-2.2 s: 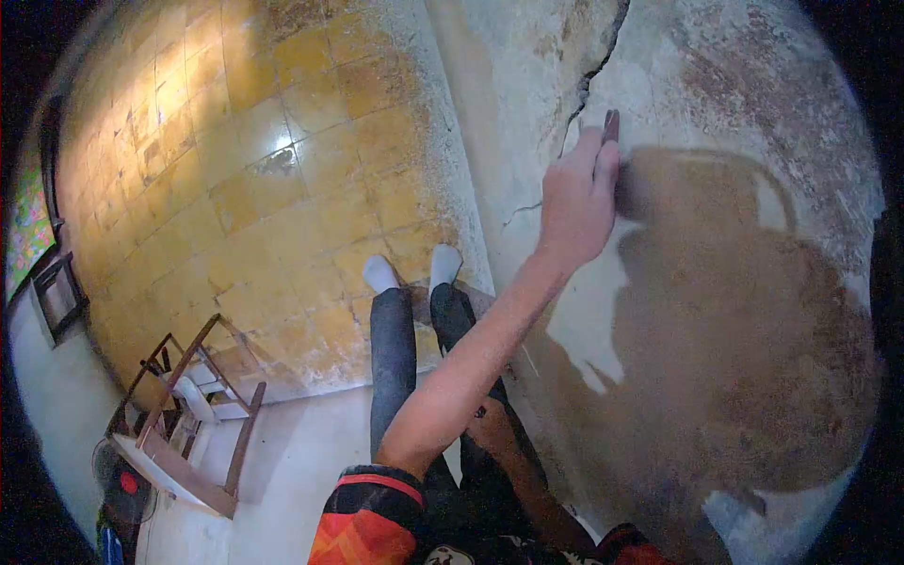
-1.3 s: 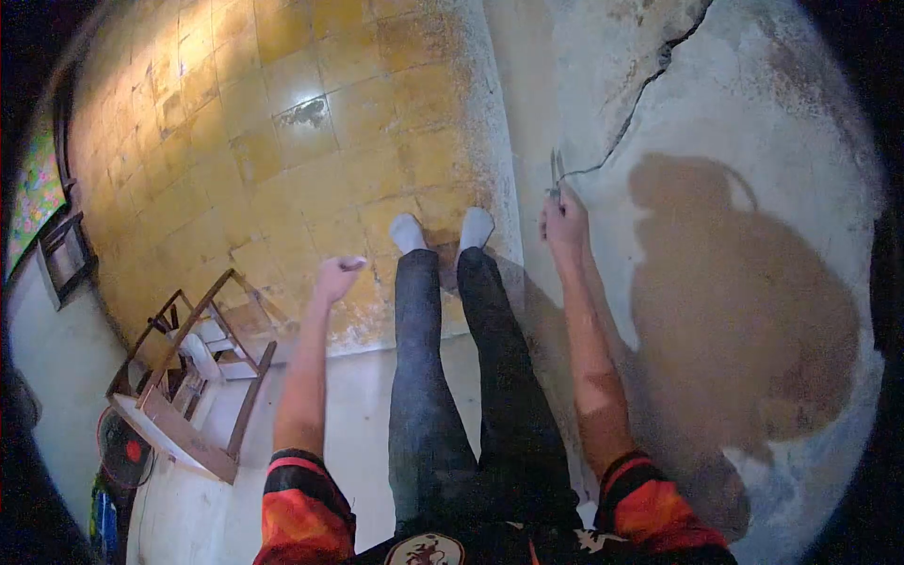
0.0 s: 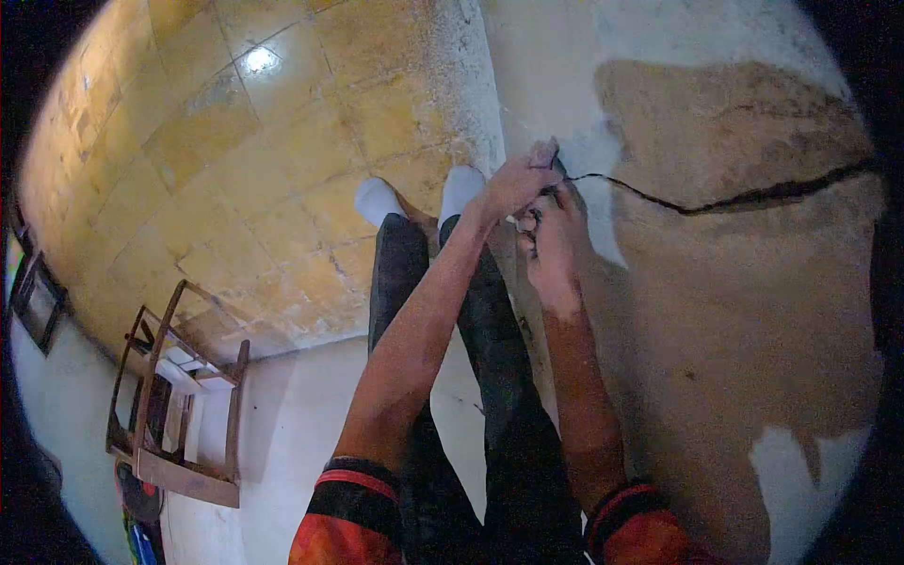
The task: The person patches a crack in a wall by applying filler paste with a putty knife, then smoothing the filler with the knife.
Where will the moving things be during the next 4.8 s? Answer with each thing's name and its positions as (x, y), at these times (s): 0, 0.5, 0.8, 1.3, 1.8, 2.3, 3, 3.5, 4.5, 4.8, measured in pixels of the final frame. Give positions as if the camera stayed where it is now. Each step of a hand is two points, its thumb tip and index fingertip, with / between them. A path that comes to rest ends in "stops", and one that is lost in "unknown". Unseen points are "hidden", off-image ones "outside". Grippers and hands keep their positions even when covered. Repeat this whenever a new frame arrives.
metal putty knife with dark handle: (545, 195) (537, 184) (537, 177) (501, 235) (524, 335) (540, 415) hidden (28, 277) hidden hidden
small folded piece of sandpaper: (544, 153) (537, 144) (535, 141) (476, 196) (269, 282) (59, 426) hidden hidden hidden hidden
left hand: (559, 172)/(553, 167) (550, 166)/(552, 165) (547, 157)/(548, 156) (475, 199)/(471, 186) (311, 429)/(308, 419) (68, 437)/(73, 424) unknown
right hand: (533, 195)/(539, 182) (524, 180)/(528, 170) (522, 173)/(527, 161) (493, 237)/(495, 222) (515, 357)/(524, 315) (509, 433)/(523, 408) unknown

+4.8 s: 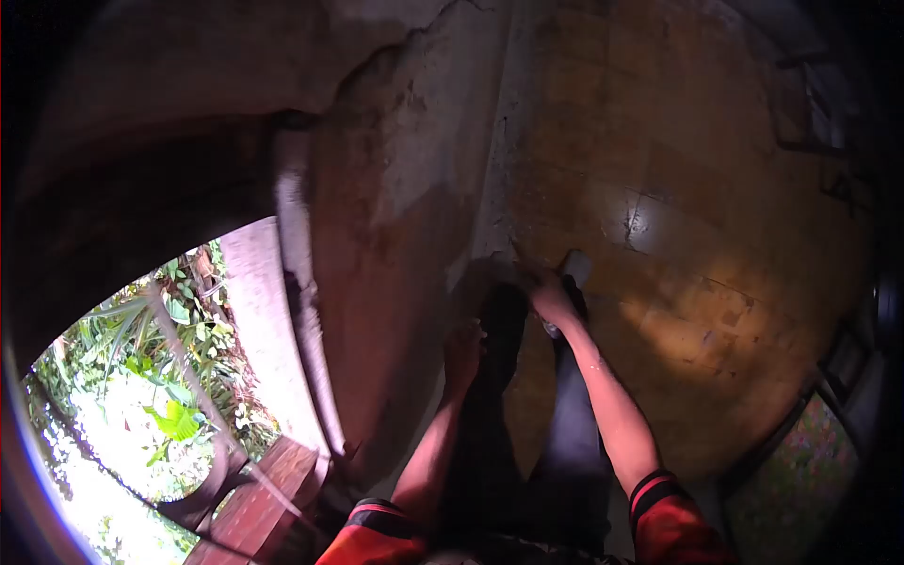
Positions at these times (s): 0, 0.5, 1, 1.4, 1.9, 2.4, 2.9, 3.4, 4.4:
metal putty knife with dark handle: (534, 282) (465, 190) (469, 187) (472, 162) (472, 161) (473, 170) (472, 188) (470, 187) (466, 194)
small folded piece of sandpaper: (477, 331) (504, 316) (504, 309) (499, 311) (494, 310) (490, 305) stops
left hand: (477, 329)/(479, 325) (510, 314)/(508, 306) (508, 310)/(507, 304) (503, 309)/(502, 307) (499, 307)/(498, 306) (494, 302)/(493, 301) stops
right hand: (524, 281)/(523, 251) (465, 195)/(461, 164) (473, 191)/(462, 162) (475, 177)/(465, 149) (472, 177)/(463, 147) (474, 181)/(462, 152) (471, 194)/(465, 169) (473, 191)/(461, 163) (466, 200)/(467, 173)

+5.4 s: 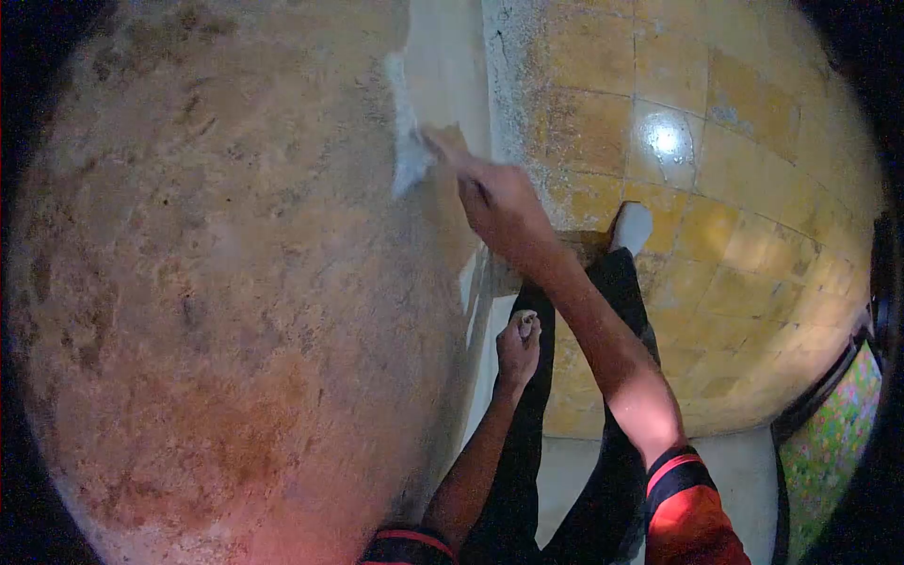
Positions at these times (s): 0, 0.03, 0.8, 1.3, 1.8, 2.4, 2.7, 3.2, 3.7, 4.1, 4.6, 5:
metal putty knife with dark handle: (460, 172) (461, 154) (463, 168) (463, 157) (461, 136) (458, 122) (460, 118) (453, 120) (455, 120) (452, 82) (452, 79) (619, 259)
small folded piece of sandpaper: (527, 323) (528, 324) (525, 325) (524, 326) (523, 322) (528, 324) (524, 325) (528, 324) (527, 329) (528, 326) (531, 325) (540, 347)
left hand: (536, 320)/(532, 317) (536, 321)/(533, 317) (533, 319)/(530, 313) (534, 322)/(531, 319) (533, 320)/(529, 318) (537, 316)/(535, 316) (534, 318)/(531, 315) (535, 317)/(533, 314) (538, 323)/(536, 321) (538, 322)/(536, 321) (541, 320)/(538, 316) (554, 345)/(546, 344)
right hand: (465, 177)/(433, 130) (465, 165)/(433, 117) (472, 170)/(428, 125) (470, 154)/(431, 110) (467, 138)/(425, 89) (464, 124)/(423, 67) (459, 121)/(419, 71) (463, 128)/(418, 72) (462, 128)/(420, 75) (465, 105)/(422, 51) (458, 100)/(421, 42) (627, 277)/(617, 250)

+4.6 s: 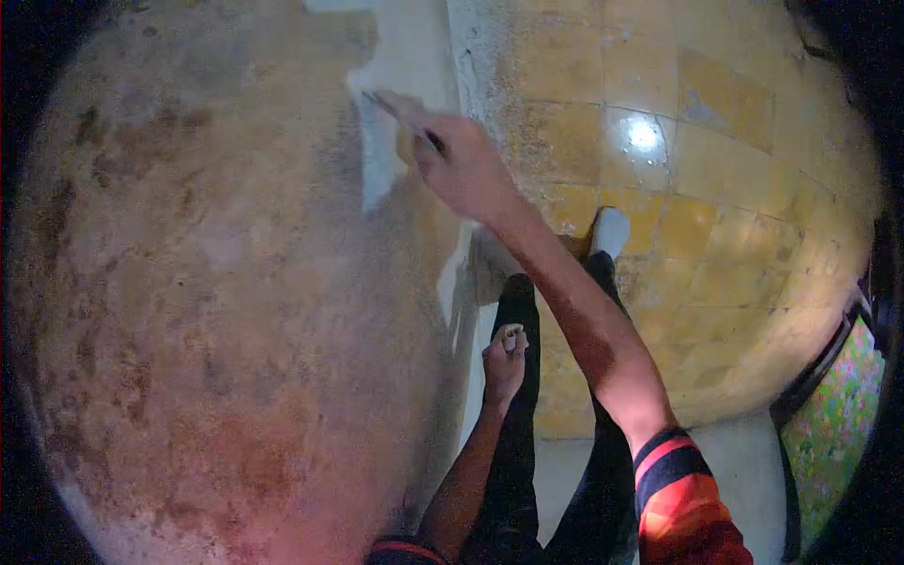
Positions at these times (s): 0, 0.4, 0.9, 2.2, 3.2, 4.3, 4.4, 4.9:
metal putty knife with dark handle: (417, 127) (591, 271) (720, 473) hidden (583, 541) (652, 529) (641, 532) (661, 501)
small folded piece of sandpaper: (513, 338) (522, 358) (524, 432) (671, 505) hidden (478, 529) (474, 543) (473, 510)
left hand: (522, 332)/(519, 328) (534, 355)/(527, 354) (541, 436)/(529, 427) (671, 505)/(678, 501) (585, 549)/(594, 544) (487, 530)/(484, 529) (483, 546)/(479, 543) (483, 514)/(477, 506)
right hand: (424, 146)/(385, 95) (600, 287)/(589, 262) (716, 468)/(720, 454) (650, 528)/(643, 518) (583, 542)/(577, 536) (650, 526)/(649, 523) (639, 531)/(640, 526) (655, 498)/(665, 480)

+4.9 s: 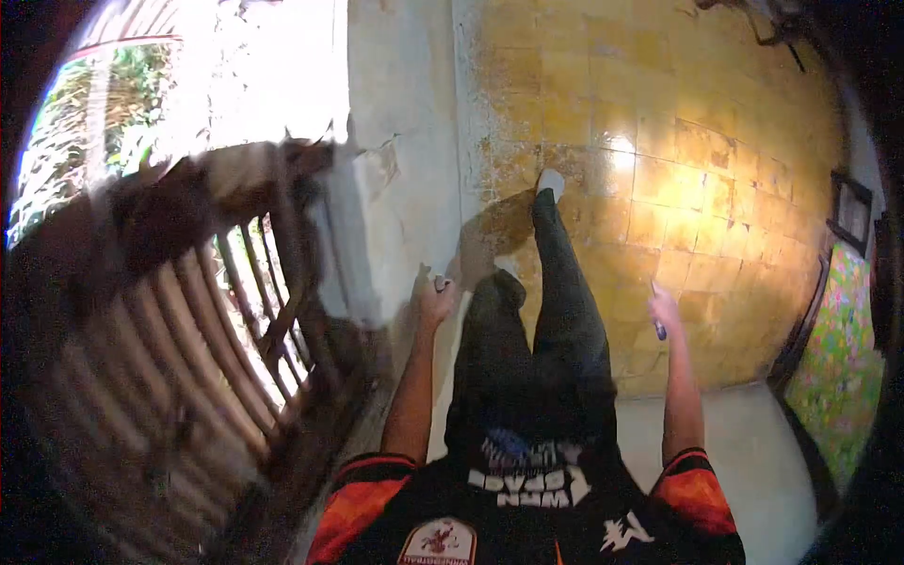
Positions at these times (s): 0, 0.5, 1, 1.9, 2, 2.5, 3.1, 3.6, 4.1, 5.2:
metal putty knife with dark handle: (657, 309) (498, 172) (467, 155) (466, 158) (468, 156) (465, 161) (462, 149) (461, 126) (455, 118) (455, 113)
small folded piece of sandpaper: (441, 284) (481, 195) (487, 193) (487, 188) (488, 188) hidden hidden hidden hidden (490, 190)
left hand: (451, 282)/(446, 288) (484, 190)/(481, 198) (489, 188)/(488, 194) (492, 183)/(490, 192) (491, 183)/(488, 192) (502, 179)/(497, 184) (473, 156)/(474, 154) (478, 157)/(486, 166) (502, 185)/(500, 189) (496, 182)/(495, 192)
right hand: (646, 298)/(649, 280) (489, 168)/(482, 159) (461, 151)/(455, 147) (463, 153)/(457, 149) (462, 152)/(456, 147) (460, 155)/(457, 150) (454, 145)/(453, 141) (462, 131)/(459, 123) (457, 121)/(453, 117) (457, 115)/(451, 111)

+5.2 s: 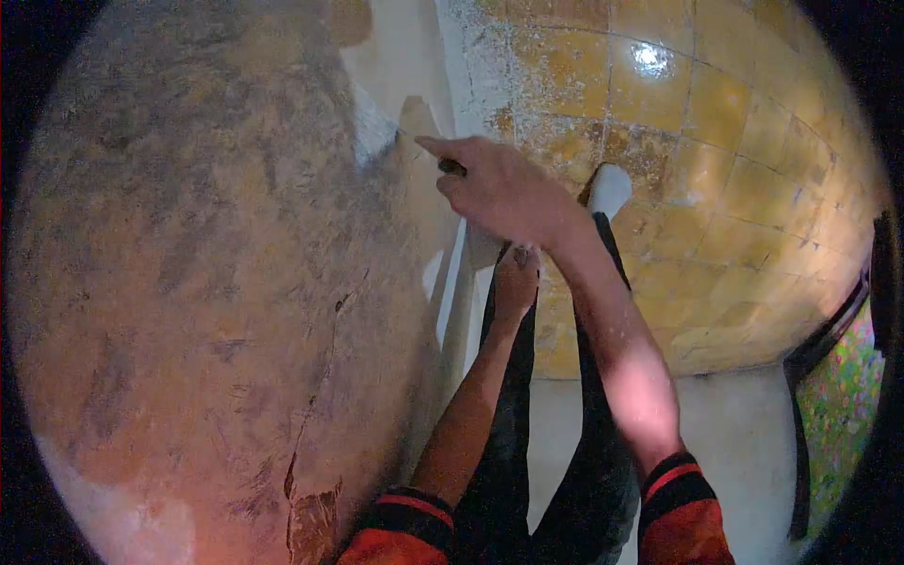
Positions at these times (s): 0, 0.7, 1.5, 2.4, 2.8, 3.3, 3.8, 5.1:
metal putty knife with dark handle: (441, 160) (442, 166) (442, 155) (445, 144) (452, 140) (449, 150) (450, 148) (461, 132)
small folded piece of sandpaper: (524, 256) (517, 251) (513, 246) (503, 232) (504, 230) (504, 231) hidden (505, 221)
left hand: (536, 247)/(532, 254) (532, 241)/(530, 250) (531, 240)/(524, 240) (515, 223)/(518, 237) (520, 230)/(515, 228) (522, 220)/(518, 224) stops
right hand: (448, 176)/(430, 144) (448, 185)/(429, 152) (445, 171)/(433, 142) (444, 167)/(432, 137) (449, 158)/(435, 136) (450, 164)/(438, 139) (450, 167)/(442, 142) (465, 155)/(443, 138)

